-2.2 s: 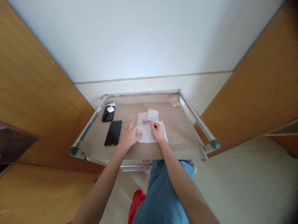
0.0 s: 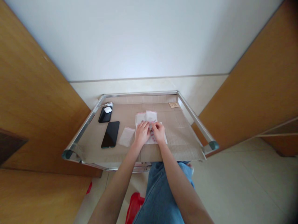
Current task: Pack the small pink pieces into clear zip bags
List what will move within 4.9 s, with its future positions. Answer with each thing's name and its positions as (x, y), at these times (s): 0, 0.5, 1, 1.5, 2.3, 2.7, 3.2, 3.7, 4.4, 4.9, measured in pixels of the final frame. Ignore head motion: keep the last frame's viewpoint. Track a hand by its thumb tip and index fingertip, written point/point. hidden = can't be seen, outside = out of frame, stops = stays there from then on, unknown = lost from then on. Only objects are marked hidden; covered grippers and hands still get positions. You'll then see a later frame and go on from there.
clear zip bag: (150, 128) (150, 128) (149, 118) (149, 121) (145, 119) (147, 120) (147, 121) (144, 121) (147, 122) (147, 122)
left hand: (148, 128)/(151, 124) (149, 129)/(152, 125) (146, 128)/(147, 119) (147, 128)/(148, 123) (139, 123)/(136, 120) (145, 125)/(142, 121) (147, 126)/(146, 123) (145, 125)/(138, 119) (147, 126)/(148, 128) (146, 127)/(147, 130)
right hand: (152, 122)/(153, 129) (152, 122)/(153, 128) (154, 122)/(156, 121) (154, 123)/(155, 116) (152, 122)/(151, 123) (149, 125)/(149, 125) (148, 126)/(148, 127) (151, 123)/(151, 124) (148, 127)/(147, 126) (149, 126)/(148, 126)

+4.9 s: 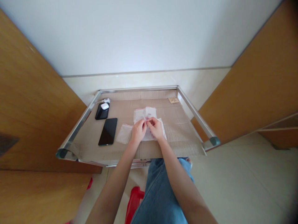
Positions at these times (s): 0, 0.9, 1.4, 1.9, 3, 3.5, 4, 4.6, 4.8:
left hand: (145, 124)/(146, 126) (144, 125)/(144, 128) (144, 124)/(145, 127) (144, 125)/(145, 126) (141, 120)/(139, 116) (139, 120)/(138, 115) (141, 120)/(139, 115) (145, 123)/(145, 122) (145, 124)/(145, 119)
right hand: (147, 122)/(147, 123) (151, 120)/(150, 120) (152, 122)/(147, 121) (144, 122)/(143, 120) (156, 115)/(152, 118) (154, 115)/(150, 120) (159, 113)/(154, 118) stops

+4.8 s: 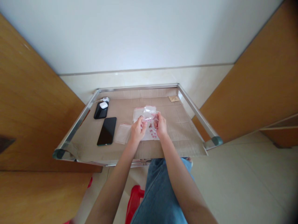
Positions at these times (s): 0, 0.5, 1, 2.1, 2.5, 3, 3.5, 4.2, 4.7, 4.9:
left hand: (145, 123)/(144, 119) (147, 123)/(145, 117) (148, 123)/(146, 118) (148, 123)/(147, 118) (146, 123)/(146, 120) (142, 120)/(144, 124) (139, 119)/(142, 124) stops
right hand: (159, 112)/(152, 115) (157, 111)/(152, 116) (160, 110)/(158, 116) (157, 112)/(156, 118) (155, 112)/(155, 121) (154, 113)/(154, 121) (156, 113)/(158, 120) (160, 111)/(157, 119) (159, 112)/(155, 119) (160, 111)/(155, 119)

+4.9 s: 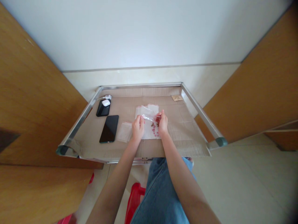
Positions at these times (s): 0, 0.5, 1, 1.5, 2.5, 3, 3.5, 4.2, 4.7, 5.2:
clear zip bag: (149, 116) (148, 116) (146, 117) (143, 115) (147, 130) (141, 136) (137, 132) (131, 127) stops
left hand: (142, 118)/(144, 123) (141, 117)/(143, 122) (139, 117)/(142, 121) (139, 116)/(140, 116) (152, 134)/(152, 118) (141, 128)/(143, 119) (148, 135)/(145, 126) (138, 129)/(136, 120) (134, 129)/(129, 120) (136, 126)/(130, 120)
right hand: (163, 110)/(157, 118) (162, 111)/(156, 120) (157, 113)/(153, 123) (156, 114)/(152, 122) (151, 121)/(149, 120) (153, 120)/(152, 119) (152, 127)/(152, 131) (154, 122)/(153, 125) (154, 121)/(153, 123) (154, 117)/(153, 119)

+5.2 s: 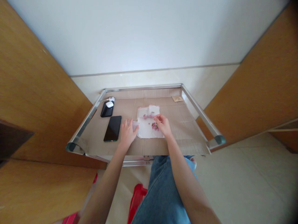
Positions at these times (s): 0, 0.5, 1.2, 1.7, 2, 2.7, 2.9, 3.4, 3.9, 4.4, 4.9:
clear zip bag: (154, 111) (154, 111) (154, 111) (155, 113) (153, 114) (151, 117) stops
left hand: (138, 126)/(132, 120) (138, 125)/(131, 119) (139, 122)/(129, 115) (146, 115)/(146, 113) (148, 118)/(148, 118) (149, 119)/(148, 120) (150, 119)/(149, 121) stops
right hand: (154, 117)/(154, 119) (154, 117)/(153, 114) (157, 113)/(156, 113) (163, 110)/(163, 112) (162, 110)/(161, 112) (149, 121)/(149, 121) (150, 121)/(149, 122) (152, 119)/(152, 122) stops

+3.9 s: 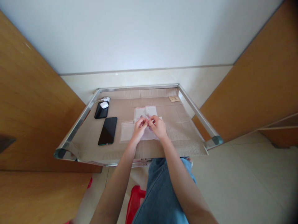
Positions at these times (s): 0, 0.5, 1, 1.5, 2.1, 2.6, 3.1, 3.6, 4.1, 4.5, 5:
left hand: (149, 121)/(148, 123) (149, 121)/(148, 123) (148, 122)/(148, 123) (147, 123)/(147, 125) (147, 121)/(147, 123) (148, 121)/(148, 123) (142, 118)/(142, 117) (147, 120)/(145, 118) stops
right hand: (149, 120)/(149, 121) (149, 120)/(149, 122) (149, 120)/(149, 122) (151, 120)/(150, 121) (150, 123)/(147, 122) (148, 126)/(146, 119) (151, 120)/(147, 120) (157, 115)/(154, 116) (155, 118)/(153, 118) (154, 117)/(153, 121) (159, 113)/(153, 117)

